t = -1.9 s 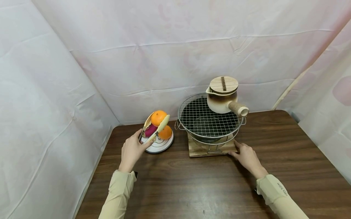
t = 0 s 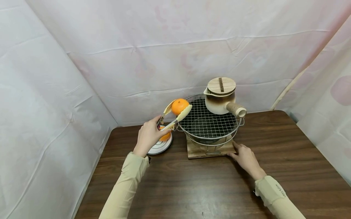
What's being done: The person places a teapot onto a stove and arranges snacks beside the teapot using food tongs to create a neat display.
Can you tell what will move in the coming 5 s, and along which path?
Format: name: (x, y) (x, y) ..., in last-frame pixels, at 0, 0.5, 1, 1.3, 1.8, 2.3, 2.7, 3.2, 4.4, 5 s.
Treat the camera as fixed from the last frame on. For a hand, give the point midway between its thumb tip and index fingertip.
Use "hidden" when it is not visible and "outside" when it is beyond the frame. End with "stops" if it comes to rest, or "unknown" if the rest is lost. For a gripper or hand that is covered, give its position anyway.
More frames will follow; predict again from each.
cream-tipped food tongs: (172, 117) (179, 116) (183, 114) (185, 114) (186, 114) (185, 113) (184, 111) (177, 107) (154, 119) (152, 125)
orange: (180, 107) (187, 107) (192, 106) (194, 106) stops
left hand: (166, 124) (172, 121) (176, 119) (178, 118) (179, 118) (178, 118) (178, 116) (171, 114) (150, 127) (148, 132)

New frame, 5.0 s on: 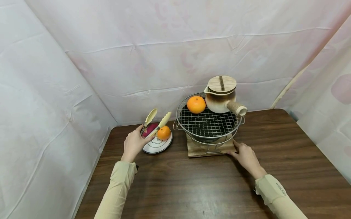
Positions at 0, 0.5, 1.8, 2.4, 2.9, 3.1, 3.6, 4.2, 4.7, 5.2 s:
cream-tipped food tongs: (152, 124) (154, 128) (157, 134) (157, 136) (158, 137) (158, 138) (158, 138) (155, 135) (152, 130) (151, 124)
orange: (163, 133) (163, 133) (163, 133) (163, 133) (163, 133) (163, 133) (164, 130) (161, 126) (159, 121) (161, 114)
left hand: (148, 131) (149, 135) (151, 141) (151, 143) (152, 144) (152, 145) (152, 145) (150, 140) (147, 136) (146, 131)

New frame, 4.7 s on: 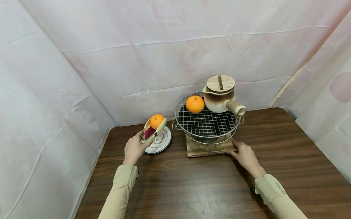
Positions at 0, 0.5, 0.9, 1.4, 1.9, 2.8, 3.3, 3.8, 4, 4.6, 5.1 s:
cream-tipped food tongs: (151, 130) (150, 124) (155, 120) (158, 119) (164, 119) (170, 119) (171, 118) (170, 118) (170, 117) (169, 113) (163, 109)
orange: (157, 122) (157, 114) (162, 110) (167, 110) (173, 110) (179, 111) stops
left hand: (146, 136) (145, 131) (148, 128) (151, 127) (157, 125) (164, 126) (165, 124) (164, 124) (163, 124) (163, 122) (157, 118)

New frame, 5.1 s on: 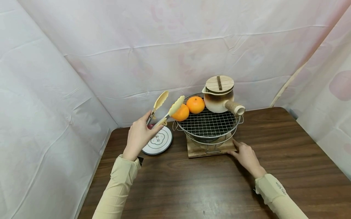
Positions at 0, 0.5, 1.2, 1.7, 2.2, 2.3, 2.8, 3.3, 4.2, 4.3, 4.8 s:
cream-tipped food tongs: (163, 109) (154, 110) (143, 118) (141, 124) (142, 128) (142, 128) (144, 132) (145, 134) (145, 135) stops
left hand: (157, 119) (150, 120) (139, 127) (136, 134) (135, 137) (135, 137) (138, 140) (139, 142) (139, 143) stops

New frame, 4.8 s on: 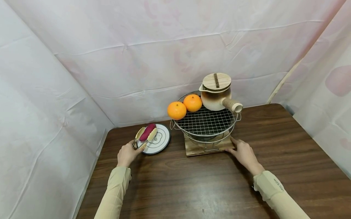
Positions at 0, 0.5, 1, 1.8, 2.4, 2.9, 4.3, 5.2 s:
cream-tipped food tongs: (143, 137) (143, 137) (143, 136) (141, 130) (140, 124) (140, 123) (149, 121) (166, 121)
purple sweet potato: (148, 132) (148, 132) (147, 131) (146, 124) (145, 116) (147, 114) (156, 110) (177, 111)
left hand: (137, 145) (137, 145) (137, 144) (136, 139) (135, 134) (135, 132) (142, 132) (158, 131)

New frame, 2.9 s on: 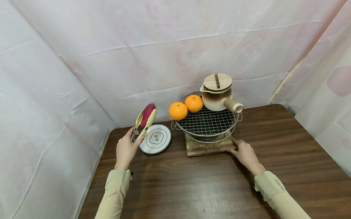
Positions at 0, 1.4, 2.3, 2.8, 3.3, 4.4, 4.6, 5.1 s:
cream-tipped food tongs: (142, 123) (150, 121) (167, 121) (177, 125) (180, 124) (190, 127) stops
purple sweet potato: (148, 114) (158, 110) (178, 111) (186, 115) (189, 116) (197, 120) stops
left hand: (137, 132) (144, 132) (159, 131) (168, 133) (171, 133) (181, 135) stops

